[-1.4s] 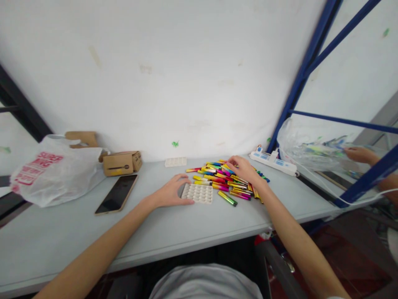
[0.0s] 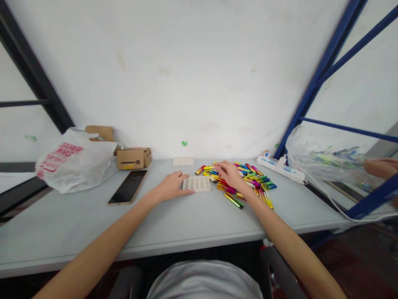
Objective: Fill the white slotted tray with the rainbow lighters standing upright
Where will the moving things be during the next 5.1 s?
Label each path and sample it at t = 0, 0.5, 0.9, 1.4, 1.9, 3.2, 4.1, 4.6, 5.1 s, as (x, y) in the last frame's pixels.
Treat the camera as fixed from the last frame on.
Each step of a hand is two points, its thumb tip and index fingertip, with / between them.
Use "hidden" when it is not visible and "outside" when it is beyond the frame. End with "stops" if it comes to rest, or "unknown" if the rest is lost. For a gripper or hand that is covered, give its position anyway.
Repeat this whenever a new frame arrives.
white slotted tray: (197, 184) (200, 182) (200, 184) (200, 185) (205, 191) (202, 190) (193, 181) (202, 180) (204, 181)
silver and gold lighter: (215, 168) (214, 156) (208, 168) (207, 172) (209, 171) (195, 175) (193, 171) stops
silver and gold lighter: hidden hidden hidden hidden hidden hidden (210, 160) (209, 167) (211, 168)
left hand: (194, 192)/(190, 179) (197, 192)/(193, 178) (193, 192)/(190, 180) (194, 195)/(191, 181) (196, 201)/(195, 184) (196, 201)/(195, 185) (186, 190)/(182, 178) (195, 188)/(193, 175) (197, 189)/(195, 176)
right hand: (215, 167)/(213, 168) (217, 146)/(216, 150) (209, 155)/(207, 170) (206, 163)/(208, 175) (208, 162)/(211, 174) (188, 181)/(192, 176) (214, 157)/(212, 160) (209, 156)/(207, 160) (210, 159)/(212, 172)

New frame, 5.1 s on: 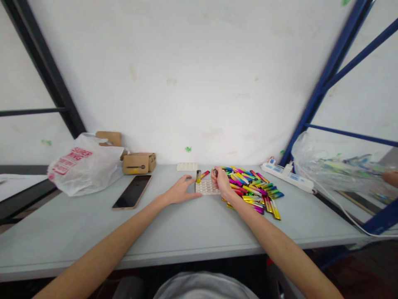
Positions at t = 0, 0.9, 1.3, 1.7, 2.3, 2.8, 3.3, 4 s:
silver and gold lighter: (215, 174) (212, 174) (202, 176) (198, 180) stops
magenta and gold lighter: hidden hidden hidden hidden hidden (222, 170) (213, 171) hidden
right hand: (214, 165)/(217, 178) (211, 163)/(208, 176) (201, 175)/(202, 174) (199, 179)/(199, 178) (222, 176)/(223, 172) (219, 166)/(217, 167) (210, 170)/(209, 169) unknown

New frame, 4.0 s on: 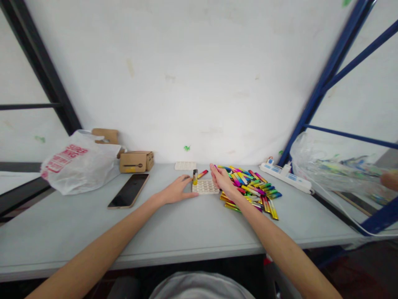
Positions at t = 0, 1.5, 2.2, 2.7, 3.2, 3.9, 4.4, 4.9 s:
red and gold lighter: (203, 174) hidden (204, 175) (209, 174) (211, 169) (212, 175) (203, 179) (196, 183)

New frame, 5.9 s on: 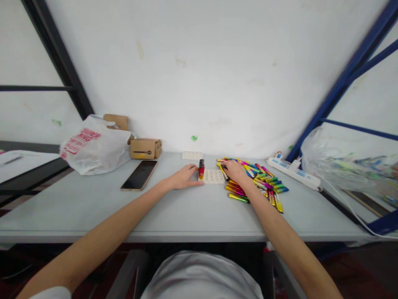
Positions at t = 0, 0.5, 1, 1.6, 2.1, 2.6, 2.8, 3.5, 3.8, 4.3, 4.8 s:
white slotted tray: (212, 176) (211, 177) (211, 177) (210, 178) (209, 179) (206, 180) (205, 181) (209, 179) (208, 180) (209, 180) (211, 180)
blue and gold lighter: hidden (220, 157) (219, 162) (219, 165) (207, 172) (203, 174) (201, 174) stops
silver and gold lighter: hidden hidden hidden hidden hidden hidden hidden (223, 174) (220, 171) (220, 164) (216, 165)

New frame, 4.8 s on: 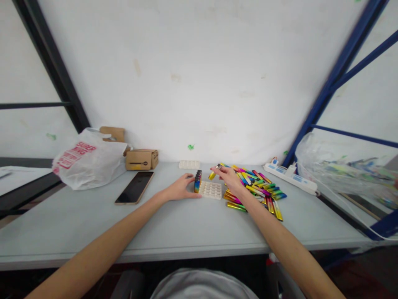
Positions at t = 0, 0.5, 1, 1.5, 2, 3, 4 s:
silver and gold lighter: (214, 174) (216, 173) (215, 174) (215, 172) (209, 172) (204, 177) (204, 177)
right hand: (212, 168)/(213, 172) (213, 165)/(217, 177) (207, 170)/(214, 181) (210, 169)/(213, 177) (208, 169)/(210, 176) (210, 175)/(209, 178) (224, 162)/(225, 158)

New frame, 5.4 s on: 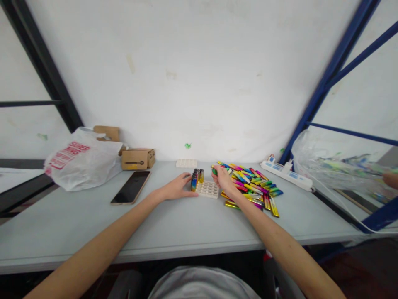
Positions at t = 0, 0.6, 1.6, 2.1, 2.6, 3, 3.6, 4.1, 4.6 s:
green and gold lighter: (215, 172) (212, 168) (201, 177) stops
blue and gold lighter: hidden hidden hidden hidden (224, 169) (225, 166) (216, 165) (215, 171) (214, 173)
right hand: (212, 164)/(217, 175) (210, 165)/(209, 171) (200, 179)/(203, 176) (223, 168)/(224, 162) (223, 171)/(223, 169) (226, 168)/(225, 164) (214, 160)/(213, 162) (209, 170)/(215, 177) (207, 171)/(212, 178)

